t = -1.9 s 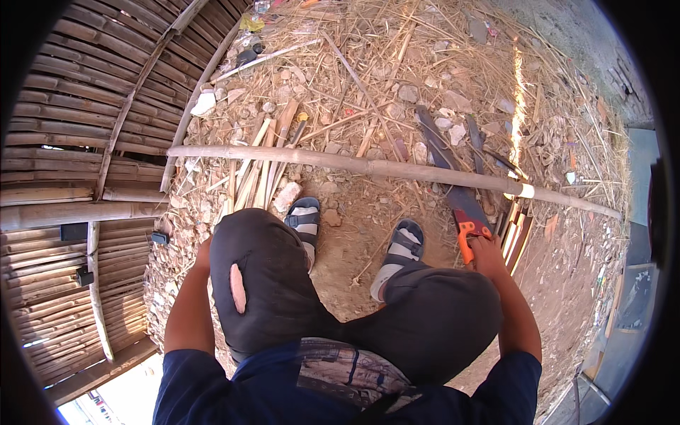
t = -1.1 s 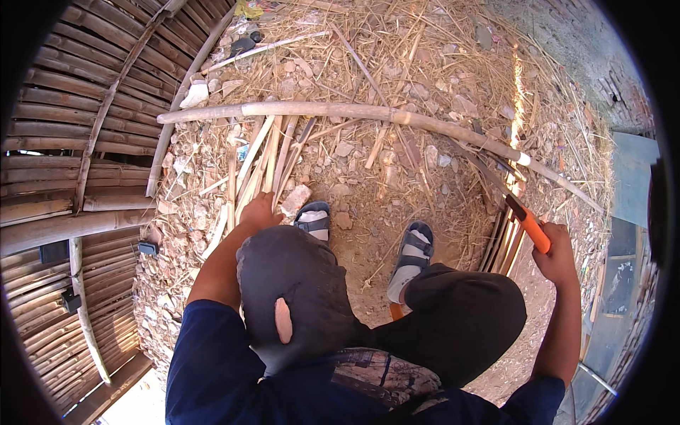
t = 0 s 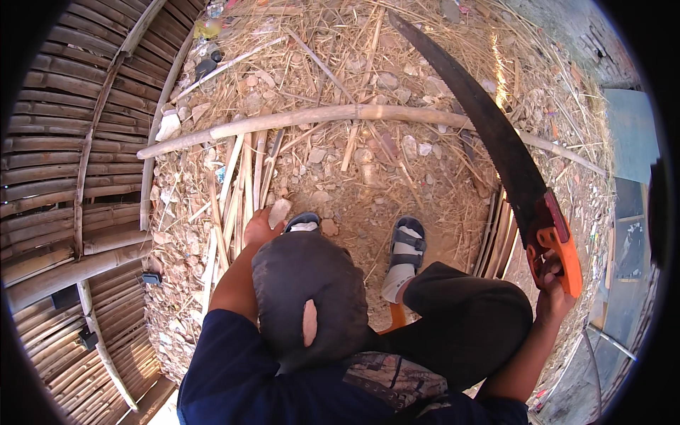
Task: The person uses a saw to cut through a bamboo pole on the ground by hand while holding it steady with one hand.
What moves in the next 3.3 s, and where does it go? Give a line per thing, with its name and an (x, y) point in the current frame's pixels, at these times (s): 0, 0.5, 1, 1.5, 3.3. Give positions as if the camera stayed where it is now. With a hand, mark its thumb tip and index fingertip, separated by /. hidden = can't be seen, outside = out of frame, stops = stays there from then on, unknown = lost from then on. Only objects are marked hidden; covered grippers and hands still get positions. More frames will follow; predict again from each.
hand saw with orange handle: (521, 178) (526, 178) (527, 183) (522, 183) (431, 202)
long bamboo pole: (374, 112) (374, 112) (374, 112) (372, 115) (467, 169)
pale pinkish stone: (279, 211) (307, 173) (347, 131) (334, 148) (334, 148)
left hand: (283, 224)/(269, 207) (307, 187)/(294, 172) (344, 141)/(333, 117) (290, 131)/(288, 114) (268, 179)/(257, 164)
right hand: (548, 276)/(554, 264) (549, 269)/(553, 258) (549, 271)/(553, 261) (546, 267)/(551, 258) (447, 271)/(455, 263)

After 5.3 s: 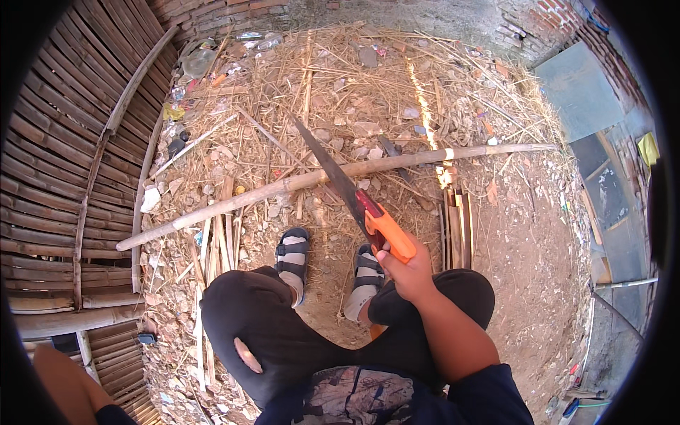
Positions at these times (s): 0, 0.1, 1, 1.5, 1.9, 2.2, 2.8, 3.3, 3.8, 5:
hand saw with orange handle: (352, 195) (359, 198) (343, 202) (350, 200) (347, 203) (348, 206) (349, 207) (343, 209) (350, 202) (338, 208)
long bamboo pole: (351, 170) (351, 170) (351, 170) (351, 170) (351, 170) (351, 170) (279, 182) (316, 169) (355, 166) (291, 177)
right hand: (382, 258)/(387, 251) (387, 261)/(392, 254) (371, 264)/(376, 257) (374, 262)/(380, 254) (384, 266)/(390, 256) (389, 267)/(396, 259) (390, 265)/(400, 258) (374, 268)/(380, 261) (374, 264)/(378, 255) (363, 262)/(370, 256)

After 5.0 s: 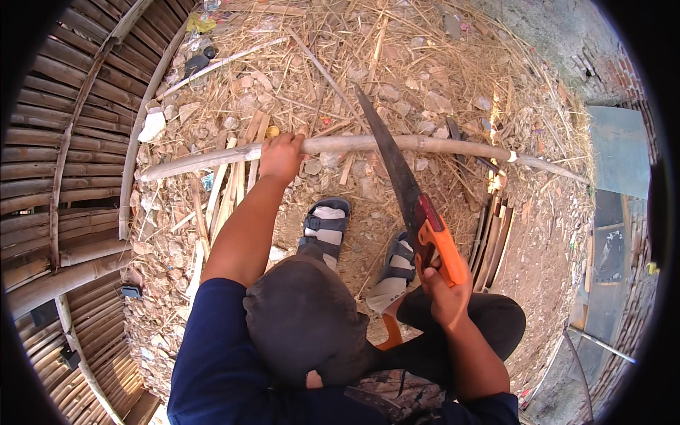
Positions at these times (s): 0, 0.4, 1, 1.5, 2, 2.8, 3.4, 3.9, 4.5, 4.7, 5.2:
hand saw with orange handle: (410, 197) (408, 206) (397, 208) (391, 213) (390, 207) (387, 205) (386, 197) (392, 221) (393, 216) (395, 216) (391, 208)
long bamboo pole: (367, 142) (365, 147) (362, 147) (352, 148) (347, 148) (353, 148) (357, 151) (355, 159) (359, 154) stops
left hand: (303, 156)/(300, 137) (286, 162)/(281, 138) (301, 158)/(298, 139) (303, 158)/(298, 140) (303, 159)/(298, 140) (304, 158)/(298, 140) (303, 160)/(299, 141) (303, 170)/(299, 151) (300, 164)/(295, 146) stops
right hand: (427, 272)/(435, 264) (427, 278)/(433, 271) (404, 283)/(410, 278) (393, 289)/(398, 285) (400, 283)/(406, 280) (392, 277)/(398, 273) (393, 274)/(398, 269) (403, 294)/(408, 292) (403, 290)/(409, 289) (400, 291)/(406, 288) (397, 285)/(402, 281)

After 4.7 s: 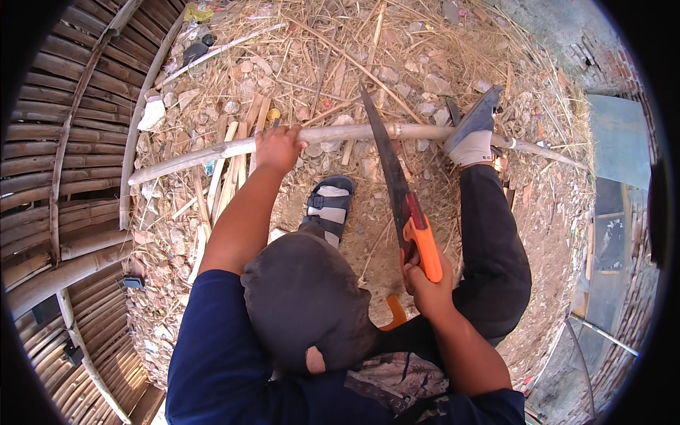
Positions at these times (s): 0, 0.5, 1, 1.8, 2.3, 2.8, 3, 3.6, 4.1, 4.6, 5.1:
hand saw with orange handle: (398, 191) (394, 184) (393, 188) (392, 181) (404, 208) (404, 210) (403, 197) (411, 207) (426, 195) (402, 195) (393, 187)
long bamboo pole: (361, 132) (362, 132) (356, 135) (359, 134) (359, 132) (345, 134) (354, 132) (363, 132) (359, 132) stops
right hand: (406, 267)/(412, 264) (403, 262)/(407, 257) (403, 264)/(408, 261) (403, 266)/(408, 263) (413, 286)/(417, 283) (416, 290)/(421, 286) (418, 280)/(423, 277) (422, 288)/(426, 283) (441, 276)/(445, 273) (420, 277)/(424, 273) (408, 264)/(412, 260)

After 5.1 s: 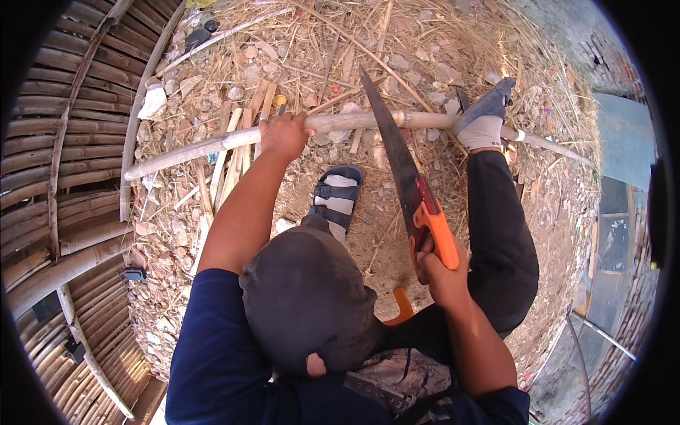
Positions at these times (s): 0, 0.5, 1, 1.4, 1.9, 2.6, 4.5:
hand saw with orange handle: (407, 177) (395, 168) (410, 190) (416, 189) (421, 198) (417, 202) (400, 173)
left hand: (311, 132)/(303, 117) (309, 126)/(301, 112) (317, 147)/(301, 133) (315, 138)/(296, 124) (315, 138)/(297, 125) stops
right hand: (421, 259)/(425, 254) (403, 247)/(409, 244) (422, 271)/(427, 265) (426, 271)/(431, 265) (438, 272)/(443, 269) (431, 279)/(437, 277) (414, 256)/(419, 254)

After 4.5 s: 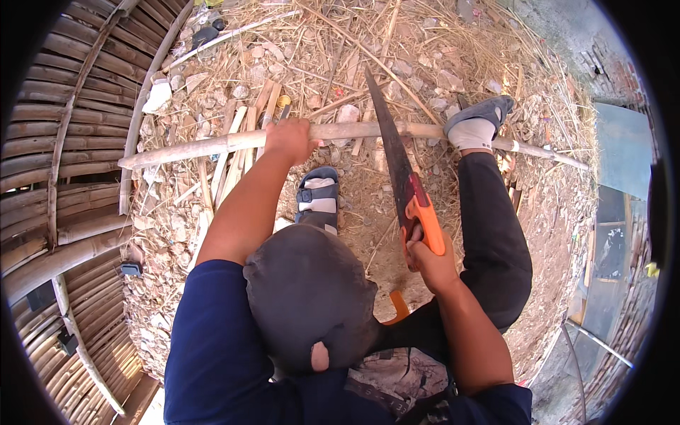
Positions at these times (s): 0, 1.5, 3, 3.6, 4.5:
hand saw with orange handle: (401, 174) (426, 227) (430, 225) (425, 212) (404, 188)
right hand: (413, 256)/(418, 255) (449, 315)/(449, 309) (450, 303)/(452, 303) (446, 295)/(449, 296) (420, 266)/(422, 263)

